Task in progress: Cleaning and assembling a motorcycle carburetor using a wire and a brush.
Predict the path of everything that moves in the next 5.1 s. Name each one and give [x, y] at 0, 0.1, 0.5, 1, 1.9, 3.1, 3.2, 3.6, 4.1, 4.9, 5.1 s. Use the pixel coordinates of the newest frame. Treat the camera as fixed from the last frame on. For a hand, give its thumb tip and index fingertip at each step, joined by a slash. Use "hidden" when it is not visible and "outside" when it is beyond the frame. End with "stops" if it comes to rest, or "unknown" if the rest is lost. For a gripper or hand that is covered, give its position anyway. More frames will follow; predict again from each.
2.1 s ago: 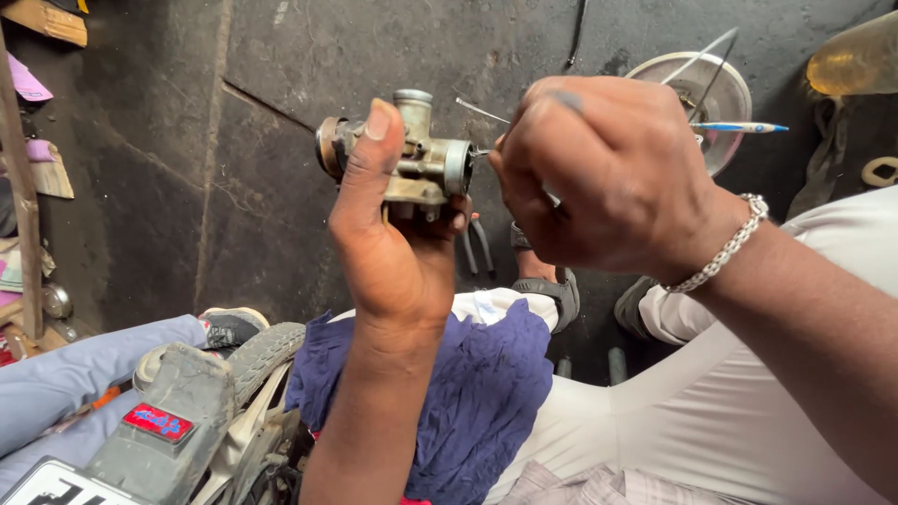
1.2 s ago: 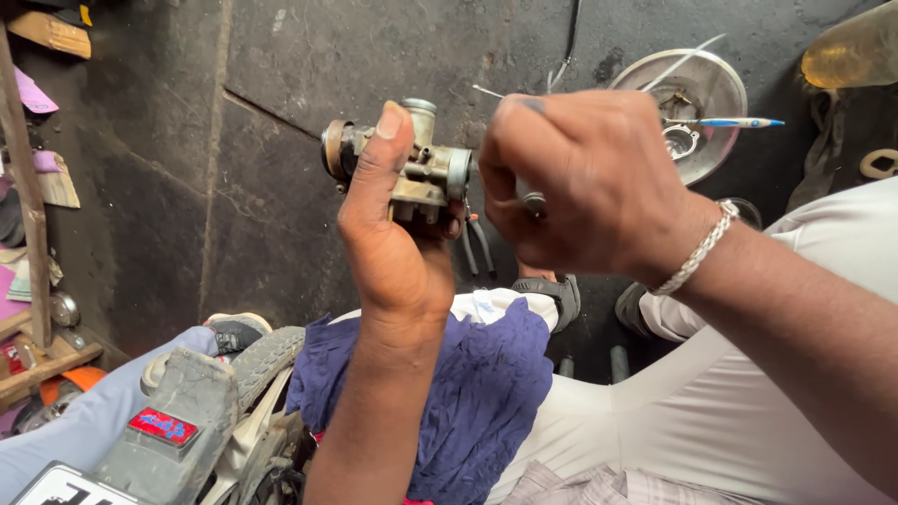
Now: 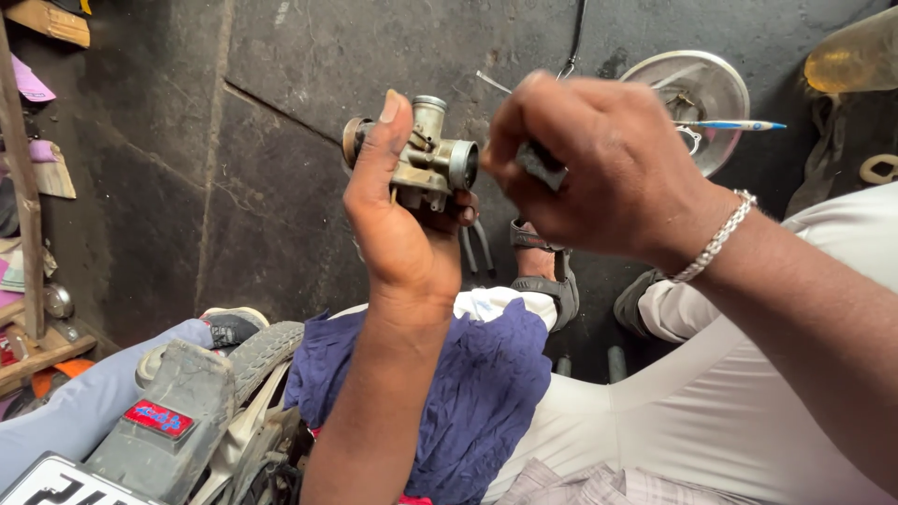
metal motorcycle carburetor: [420, 157] [423, 149] [422, 154] [421, 151] [416, 152] [382, 151] [378, 148] [331, 178] [338, 200] [329, 224] [345, 220]
thin bent cleaning wire: [494, 84] [504, 67] [483, 153] [482, 96] [504, 75] [484, 138] [477, 153] [456, 175] [429, 230] [421, 251] [428, 246]
left hand: [385, 102]/[426, 119] [385, 103]/[427, 116] [388, 107]/[426, 120] [389, 111]/[426, 122] [369, 112]/[415, 116] [300, 137]/[378, 121] [293, 152]/[349, 103] [274, 199]/[333, 127] [273, 235]/[367, 167] [257, 238]/[332, 159] [271, 243]/[346, 175]
right hand: [503, 163]/[515, 151] [504, 144]/[523, 143] [495, 164]/[524, 156] [499, 170]/[529, 157] [487, 145]/[529, 150] [516, 135]/[576, 137] [510, 151]/[550, 136] [513, 198]/[489, 170] [520, 280]/[447, 223] [506, 296]/[449, 251] [505, 285]/[457, 246]

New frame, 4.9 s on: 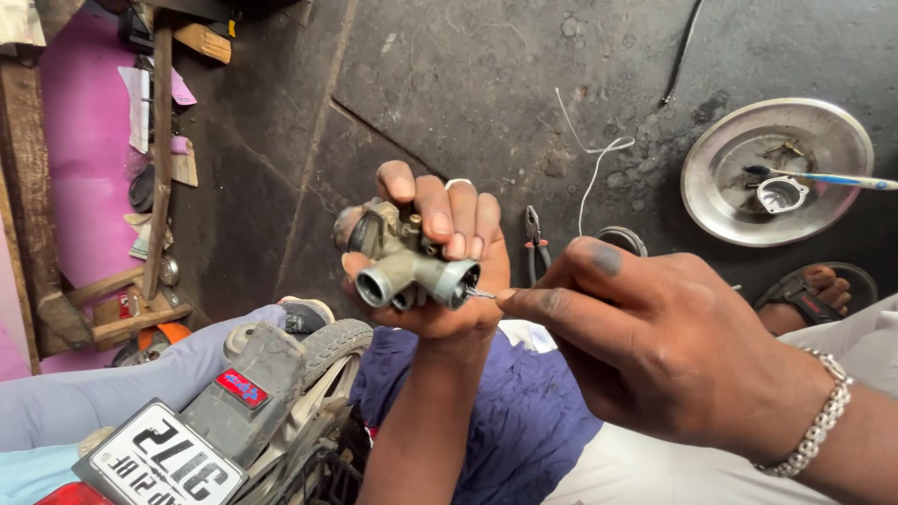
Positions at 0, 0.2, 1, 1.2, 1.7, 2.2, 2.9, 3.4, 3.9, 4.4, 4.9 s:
metal motorcycle carburetor: [406, 260] [419, 258] [416, 266] [428, 263] [423, 265] [431, 263] [405, 273] [415, 248] [427, 241] [441, 231] [451, 224]
thin bent cleaning wire: [484, 293] [491, 290] [485, 314] [487, 313] [484, 309] [495, 309] [501, 311] [488, 275] [501, 260] [506, 245] [503, 243]
left hand: [344, 266]/[416, 202] [355, 272]/[426, 217] [353, 273]/[420, 226] [365, 266]/[438, 226] [364, 263]/[433, 223] [373, 260]/[442, 226] [343, 268]/[410, 230] [349, 254]/[420, 211] [375, 245]/[436, 209] [385, 218]/[439, 194] [401, 210]/[454, 189]
right hand: [561, 349]/[510, 300] [561, 338]/[518, 296] [550, 361]/[510, 319] [548, 364]/[508, 317] [559, 384]/[513, 321] [550, 375]/[516, 320] [574, 370]/[528, 310] [565, 338]/[518, 284] [573, 315]/[525, 267] [580, 295]/[525, 248] [565, 296]/[520, 245]

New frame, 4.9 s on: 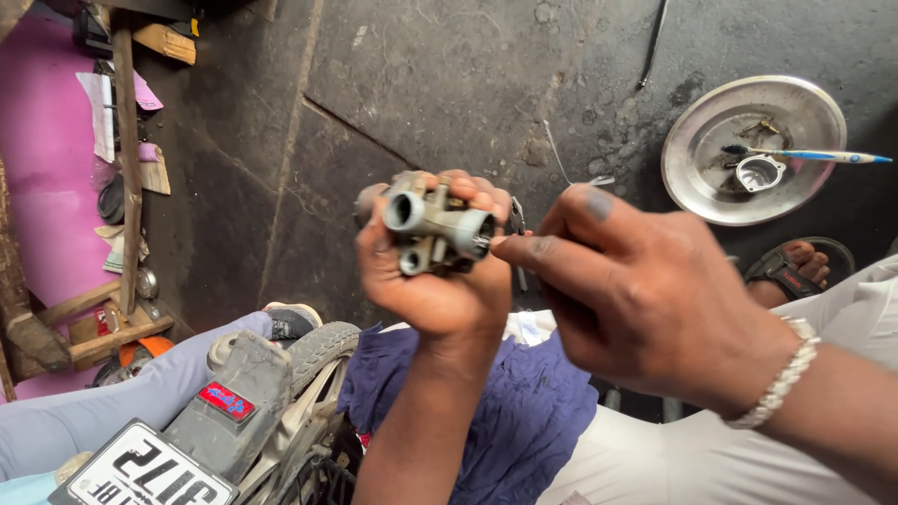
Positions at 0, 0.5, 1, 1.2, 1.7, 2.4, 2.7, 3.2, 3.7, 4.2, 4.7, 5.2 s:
metal motorcycle carburetor: [431, 226] [443, 228] [424, 229] [412, 232] [405, 249] [436, 193] [454, 185] [441, 221] [444, 229] [434, 230] [433, 233] [440, 230]
thin bent cleaning wire: [485, 243] [600, 161] [485, 247] [483, 254] [476, 279] [510, 225] [526, 199] [503, 234] [507, 247] [504, 239] [512, 233] [517, 224]
left hand: [378, 214]/[432, 188] [379, 218]/[421, 190] [355, 224]/[411, 194] [353, 227]/[408, 192] [342, 259]/[406, 208] [343, 196]/[403, 146] [356, 194]/[428, 129] [390, 211]/[412, 189] [384, 224]/[415, 204] [376, 229]/[406, 207] [382, 233]/[412, 210] [393, 239]/[417, 208]
right hand: [552, 294]/[503, 245] [539, 278]/[501, 237] [548, 294]/[500, 253] [543, 295]/[503, 259] [552, 300]/[507, 268] [539, 265]/[524, 229] [554, 231]/[544, 203] [543, 268]/[530, 230] [540, 274]/[528, 239] [532, 266]/[525, 234] [545, 243]/[531, 221] [548, 227]/[544, 219]

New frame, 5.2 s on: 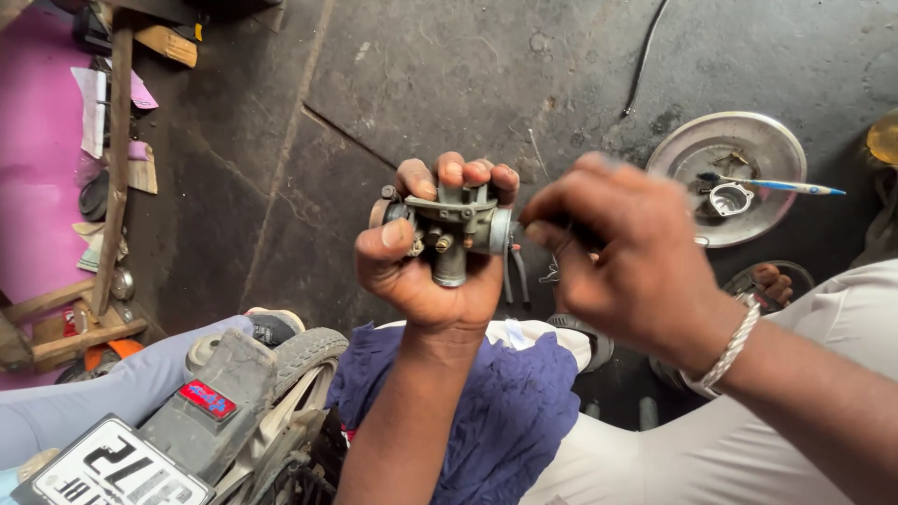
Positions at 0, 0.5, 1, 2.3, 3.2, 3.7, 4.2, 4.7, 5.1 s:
metal motorcycle carburetor: [448, 229] [462, 226] [454, 221] [444, 227] [441, 229] [441, 228] [435, 229] [433, 242] [453, 251]
thin bent cleaning wire: [518, 229] [532, 223] [522, 228] [511, 236] [494, 239] [494, 243] [485, 252] [493, 254] [616, 145]
left hand: [403, 235]/[427, 208] [417, 224]/[437, 200] [403, 215]/[430, 195] [387, 222]/[421, 202] [380, 224]/[418, 208] [383, 217]/[424, 207] [379, 229]/[416, 212] [368, 248]/[405, 226] [389, 253]/[422, 223]
right hand: [546, 232]/[543, 224] [551, 232]/[546, 221] [549, 236]/[544, 222] [543, 245]/[538, 230] [555, 301]/[502, 245] [558, 293]/[516, 253] [565, 309]/[502, 255] [578, 279]/[514, 248] [556, 309]/[504, 260]

